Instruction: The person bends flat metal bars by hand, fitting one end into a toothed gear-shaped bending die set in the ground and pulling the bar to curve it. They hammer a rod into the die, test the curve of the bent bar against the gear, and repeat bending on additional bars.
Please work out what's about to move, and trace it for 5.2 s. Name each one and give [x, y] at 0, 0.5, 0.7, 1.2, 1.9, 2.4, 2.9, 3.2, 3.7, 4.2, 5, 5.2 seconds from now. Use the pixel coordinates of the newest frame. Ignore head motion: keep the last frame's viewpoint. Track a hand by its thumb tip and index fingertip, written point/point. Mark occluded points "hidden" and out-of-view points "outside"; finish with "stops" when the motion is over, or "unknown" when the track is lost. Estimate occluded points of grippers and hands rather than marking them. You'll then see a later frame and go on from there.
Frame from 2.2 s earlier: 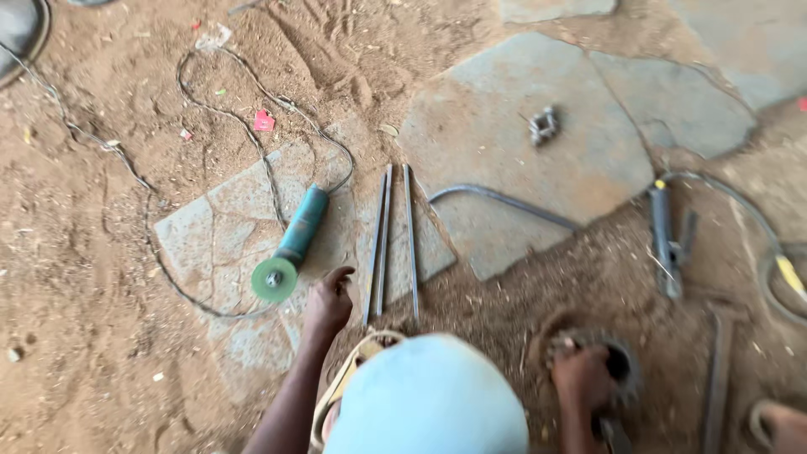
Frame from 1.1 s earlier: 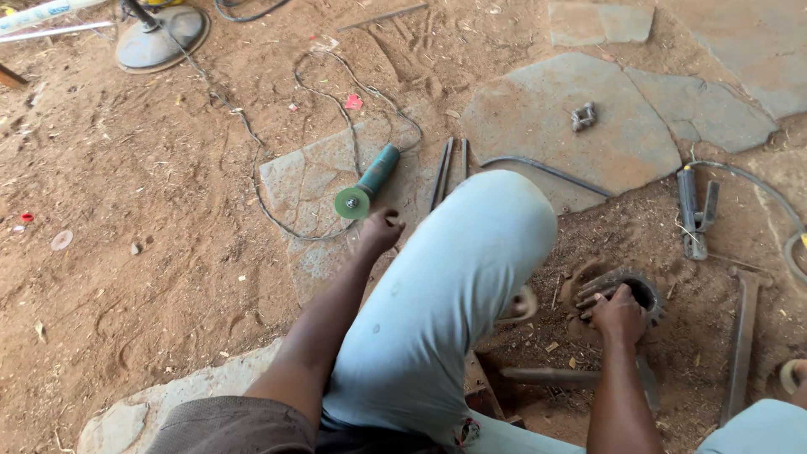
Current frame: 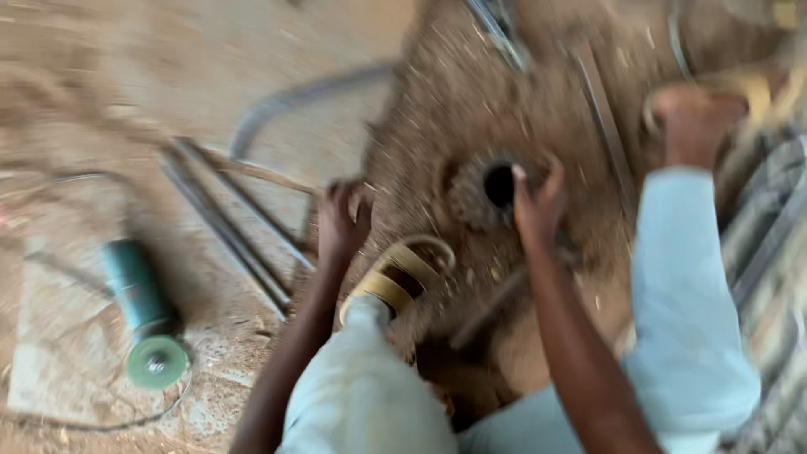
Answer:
toothed metal gear: [492, 189] [492, 207] [479, 201] [488, 168] [484, 195] [481, 176] [480, 161] [477, 155] [473, 156] [475, 156] [491, 146] [482, 149]
left hand: [368, 196]/[365, 178] [469, 206]/[458, 168] [452, 196]/[448, 168] [464, 159]/[460, 136] [463, 176]/[465, 157] [456, 169]/[450, 128] [224, 316]/[221, 300] [215, 327]/[213, 308] [241, 286]/[238, 269] [289, 245]/[295, 231] [221, 270]/[215, 256] [261, 242]/[262, 235]
right hand: [517, 172]/[547, 155] [502, 206]/[522, 177] [496, 203]/[503, 167] [499, 170]/[517, 137] [495, 204]/[519, 170] [499, 176]/[525, 144] [483, 177]/[530, 134] [469, 192]/[490, 141] [467, 183]/[477, 150] [472, 188]/[485, 154] [474, 176]/[484, 146] [490, 170]/[508, 147]

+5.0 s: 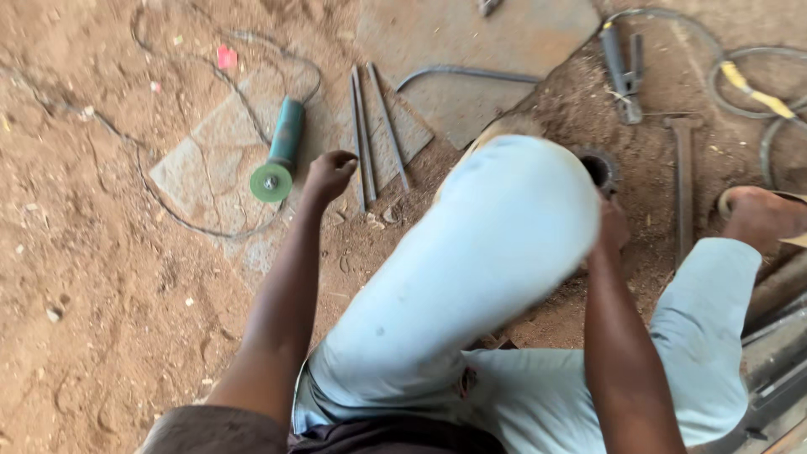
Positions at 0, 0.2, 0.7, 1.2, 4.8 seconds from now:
toothed metal gear: [598, 173] [582, 171] [576, 167] [550, 113] [550, 113]
straight flat metal bar: [390, 126] [390, 126] [375, 119] [355, 97] hidden
left hand: [360, 156]/[359, 148] [386, 164]/[387, 164] [385, 172]/[374, 171] [333, 156]/[328, 159] unknown
right hand: [571, 194]/[591, 175] [585, 200]/[610, 188] [589, 209]/[617, 199] [570, 98]/[568, 86] unknown

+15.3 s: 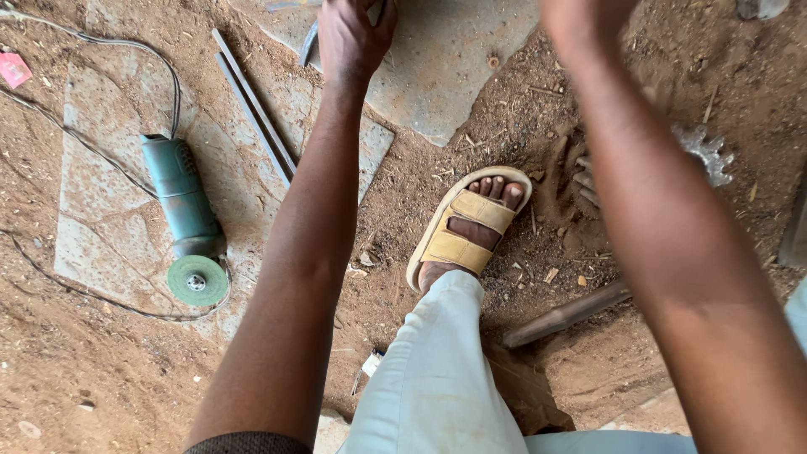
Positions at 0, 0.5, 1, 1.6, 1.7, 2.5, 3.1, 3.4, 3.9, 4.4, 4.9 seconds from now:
straight flat metal bar: hidden hidden outside [657, 59] [685, 65] [709, 175] [703, 177] [700, 177] [704, 176] stops

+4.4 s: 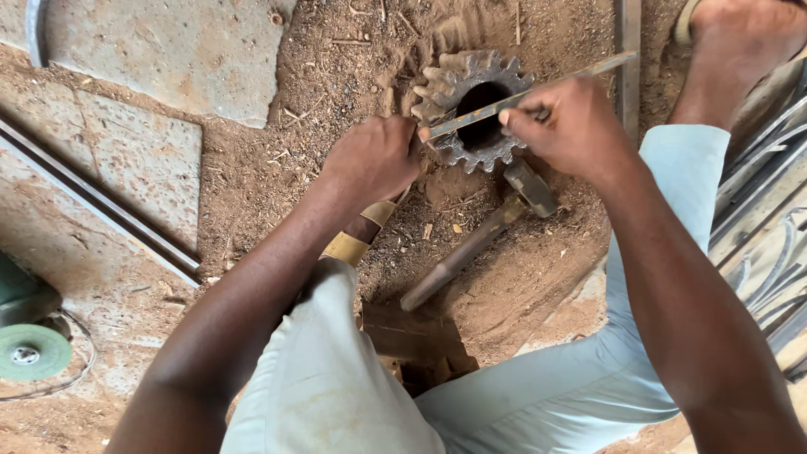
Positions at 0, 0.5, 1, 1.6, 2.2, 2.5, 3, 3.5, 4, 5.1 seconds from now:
straight flat metal bar: [525, 97] [524, 95] [512, 71] [507, 62] [492, 73] [488, 75] [478, 84] [490, 76] [499, 68] [511, 77]
hammer with wooden handle: [479, 240] [479, 240] [473, 229] [504, 172] [542, 103] [513, 96] [506, 105] [502, 148] [507, 208] [609, 195]
left hand: [409, 141]/[406, 142] [413, 142]/[411, 133] [396, 131]/[391, 120] [427, 87]/[407, 94] [425, 107]/[411, 114] [424, 113]/[413, 109] [425, 121]/[410, 108] [406, 109]/[395, 104] [391, 107]/[377, 102] [393, 125]/[389, 119]
right hand: [503, 118]/[509, 124] [508, 140]/[517, 148] [474, 210]/[481, 205] [518, 107]/[521, 112] [501, 129]/[505, 130] [506, 140]/[509, 138] [478, 156]/[484, 152] [484, 176]/[487, 168] [487, 197]/[489, 198] [580, 211]/[574, 213]

